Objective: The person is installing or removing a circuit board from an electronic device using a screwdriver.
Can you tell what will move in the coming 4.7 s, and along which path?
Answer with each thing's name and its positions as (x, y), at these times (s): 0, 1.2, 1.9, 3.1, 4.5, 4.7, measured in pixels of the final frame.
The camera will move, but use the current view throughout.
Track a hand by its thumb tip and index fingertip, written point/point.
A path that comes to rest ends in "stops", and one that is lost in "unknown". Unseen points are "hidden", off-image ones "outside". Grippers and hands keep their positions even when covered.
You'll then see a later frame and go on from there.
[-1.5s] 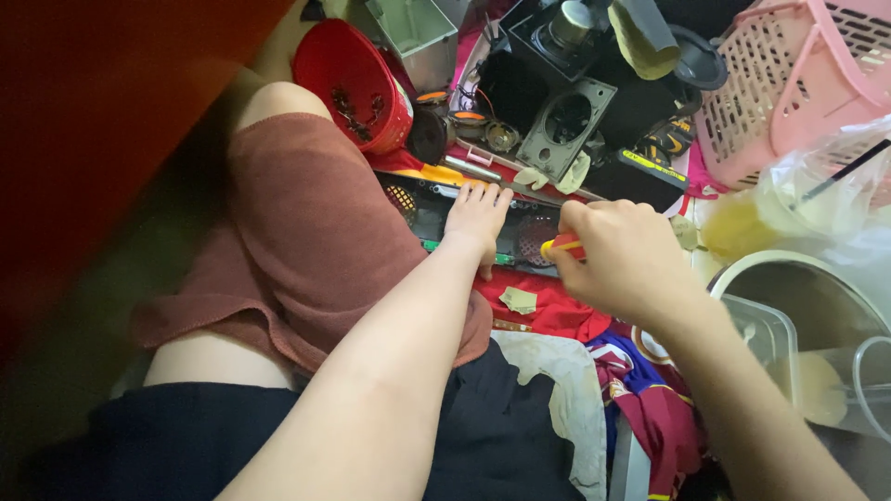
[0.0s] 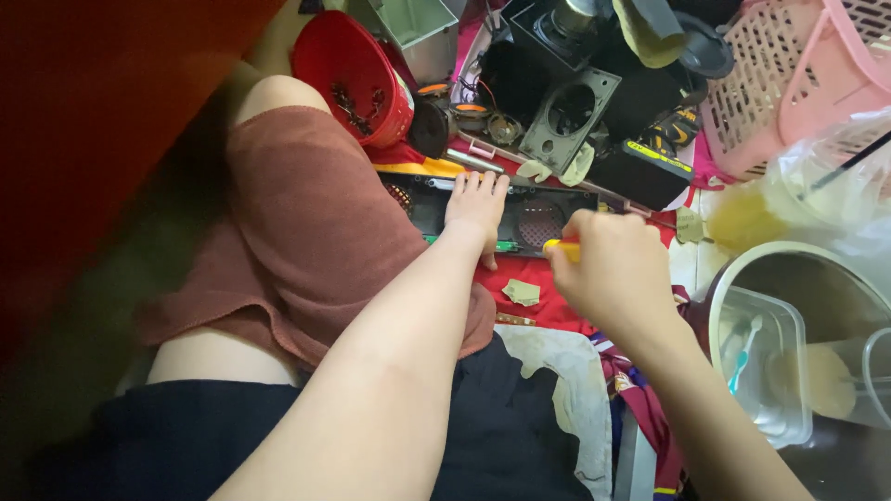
yellow and red screwdriver: (560, 249) (575, 259) (560, 251) (542, 239) (574, 239) (584, 236)
long black speaker housing: (494, 218) (492, 219) (490, 215) (492, 215) (474, 211) (481, 211)
left hand: (477, 250)/(507, 179) (507, 259)/(506, 177) (501, 256)/(505, 175) (499, 258)/(501, 177) (510, 237)/(514, 212) (516, 238)/(511, 214)
right hand: (557, 255)/(572, 240) (578, 271)/(588, 239) (550, 262)/(570, 244) (544, 251)/(549, 235) (597, 240)/(590, 246) (604, 239)/(593, 247)

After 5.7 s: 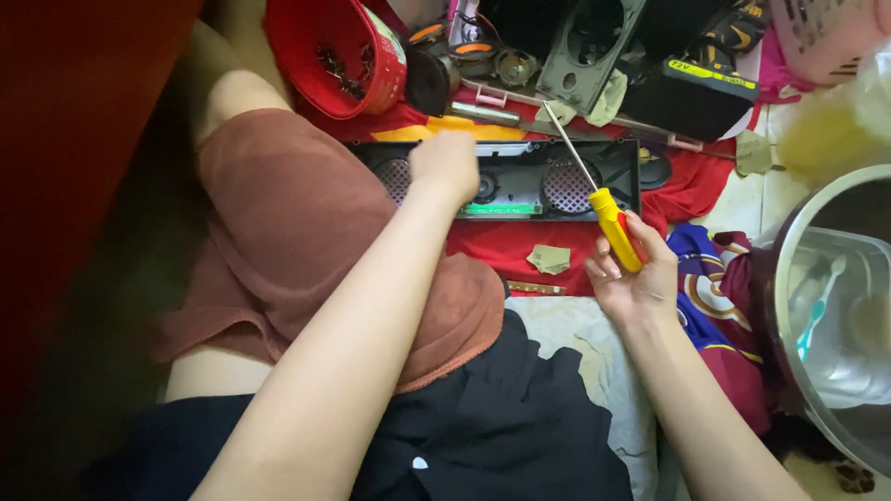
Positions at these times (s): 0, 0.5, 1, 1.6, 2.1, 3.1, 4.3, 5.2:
yellow and red screwdriver: (603, 205) (605, 202) (606, 201) (612, 207) (576, 245) (588, 237) (578, 233) (578, 233)
long black speaker housing: (490, 180) (490, 180) (490, 180) (490, 180) (490, 180) (506, 143) (479, 178) (479, 178)
narrow green circuit board strip: (532, 288) (532, 288) (532, 288) (532, 288) (532, 288) (532, 288) (514, 268) (535, 214)
left hand: (464, 166)/(461, 161) (502, 193)/(507, 193) (508, 197)/(509, 194) (489, 193)/(494, 184) (427, 135)/(421, 125) (500, 194)/(496, 103) (465, 203)/(461, 121) (491, 231)/(490, 198)
right hand: (637, 208)/(622, 217) (638, 204)/(625, 209) (638, 205)/(620, 211) (644, 210)/(629, 220) (594, 249)/(592, 232) (610, 269)/(614, 238) (555, 270)/(549, 269) (595, 215)/(590, 221)

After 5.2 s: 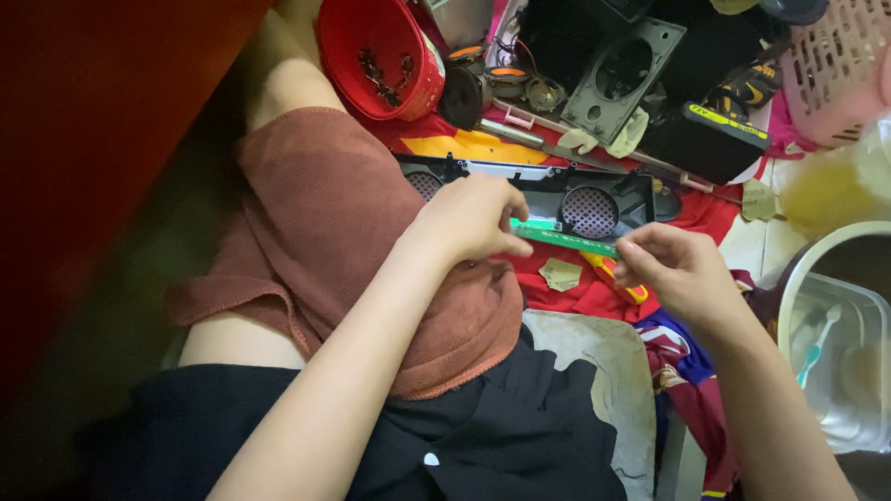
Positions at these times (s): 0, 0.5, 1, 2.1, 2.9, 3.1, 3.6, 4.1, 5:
narrow green circuit board strip: (565, 241) (559, 223) (562, 218) (517, 218) (474, 162) (470, 162) (472, 161) (480, 162) (513, 167)
left hand: (520, 254)/(520, 222) (531, 225)/(523, 213) (523, 217)/(530, 203) (515, 227)/(514, 208) (493, 223)/(491, 218) (501, 224)/(492, 214) (502, 227)/(488, 214) (502, 228)/(487, 211) (524, 276)/(535, 161)
right hand: (621, 248)/(614, 253) (610, 225)/(597, 234) (614, 225)/(605, 224) (537, 245)/(534, 228) (494, 173)/(497, 164) (494, 174)/(496, 164) (500, 169)/(493, 160) (498, 175)/(494, 149) (610, 283)/(634, 274)

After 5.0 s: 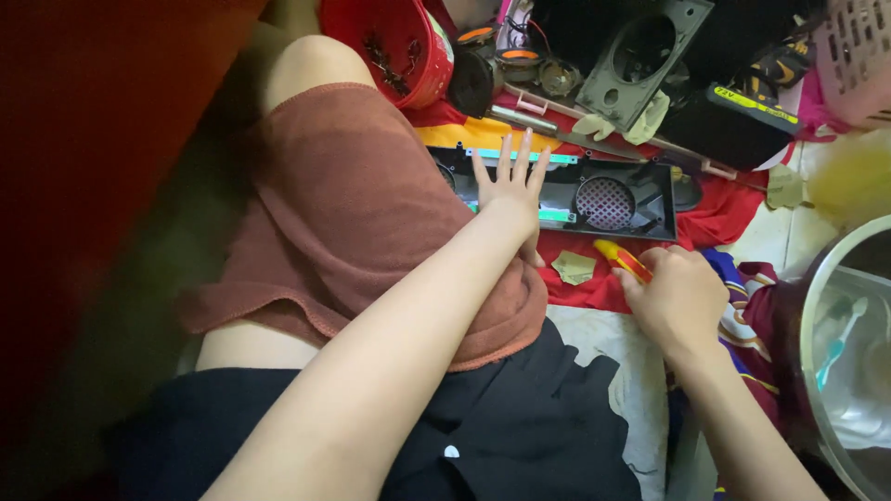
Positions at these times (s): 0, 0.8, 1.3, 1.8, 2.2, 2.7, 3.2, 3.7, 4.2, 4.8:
yellow and red screwdriver: (617, 256) (614, 258) (676, 220) (588, 146) (650, 164) (638, 180) (659, 186) (665, 189) (659, 190) (651, 120)
narrow green circuit board strip: (522, 156) (518, 148) (520, 155) (522, 161) (527, 162) (542, 155) stops
left hand: (533, 267)/(544, 149) (547, 228)/(542, 140) (552, 234)/(547, 143) (539, 244)/(556, 149) (525, 229)/(555, 121) (509, 204)/(504, 188) (530, 189)/(535, 195) (521, 206)/(531, 200) (539, 190)/(535, 194) (615, 219)/(598, 222)
right hand: (622, 274)/(646, 264) (625, 280)/(634, 267) (726, 183)/(723, 200) (593, 71)/(607, 102) (686, 112)/(671, 139) (720, 152)/(659, 172) (743, 167)/(689, 182) (752, 175)/(699, 185) (740, 177)/(688, 188) (732, 131)/(675, 145)

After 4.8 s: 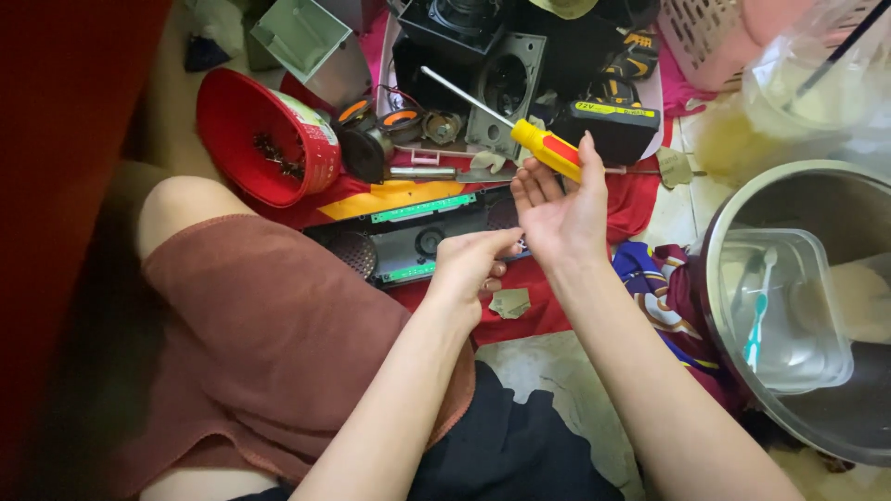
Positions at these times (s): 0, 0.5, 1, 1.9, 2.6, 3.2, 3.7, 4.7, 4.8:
yellow and red screwdriver: (529, 136) (528, 142) (534, 189) (550, 184) (543, 186) (574, 184) (586, 141) (552, 141) (547, 141)
long black speaker housing: (429, 238) (429, 238) (429, 238) (429, 238) (429, 238) (429, 238) (442, 226) stops
small screw: hidden hidden (406, 197) (415, 190) (407, 178) hidden hidden hidden hidden
left hand: (523, 237)/(512, 240) (509, 246)/(510, 242) (386, 188)/(390, 190) (405, 187)/(416, 189) (396, 178)/(403, 176) (403, 189)/(397, 188) (467, 197)/(461, 182) (466, 187)/(456, 191) (465, 188)/(456, 190)
right hand: (595, 135)/(560, 152) (592, 132)/(561, 150) (578, 151)/(582, 167) (600, 144)/(605, 157) (562, 159)/(569, 166) (594, 156)/(610, 169) (579, 110)/(600, 118) (543, 115)/(568, 114) (541, 114)/(563, 115)

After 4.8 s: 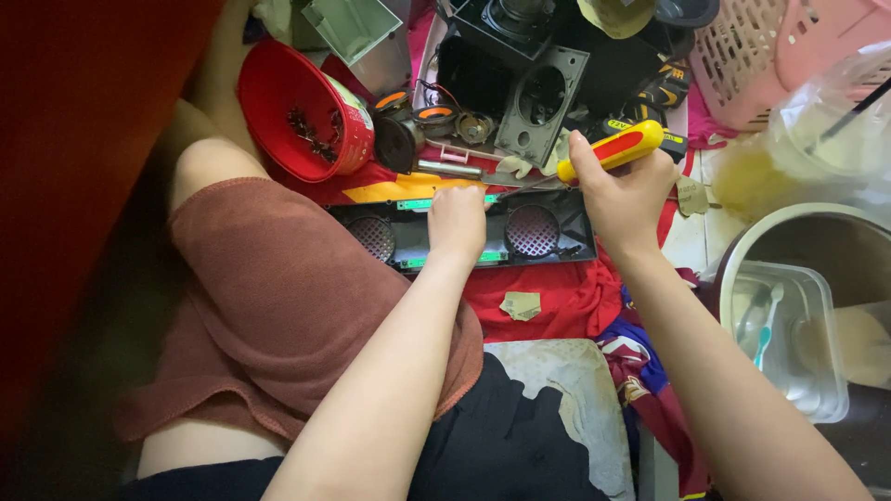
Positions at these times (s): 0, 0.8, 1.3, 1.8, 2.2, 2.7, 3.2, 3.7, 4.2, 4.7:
yellow and red screwdriver: (582, 163) (541, 145) (530, 146) (533, 147) (524, 154) (529, 153) (535, 155) (534, 163) (522, 158) (528, 168)
long black speaker housing: (459, 232) (455, 236) (454, 247) stops
left hand: (487, 202)/(477, 203) (486, 207)/(477, 211) (494, 216)/(487, 203) (495, 217)/(488, 203) (494, 216)/(488, 204) (494, 215)/(488, 203) (493, 215)/(488, 201) (492, 215)/(485, 200) (479, 222)/(478, 205) (483, 220)/(482, 206)
right hand: (580, 138)/(599, 141) (517, 135)/(549, 141) (512, 141)/(519, 99) (518, 137)/(554, 111) (514, 159)/(533, 115) (518, 170)/(544, 125) (504, 166)/(553, 129) (527, 180)/(529, 141) (499, 150)/(523, 92) (510, 143)/(538, 92)

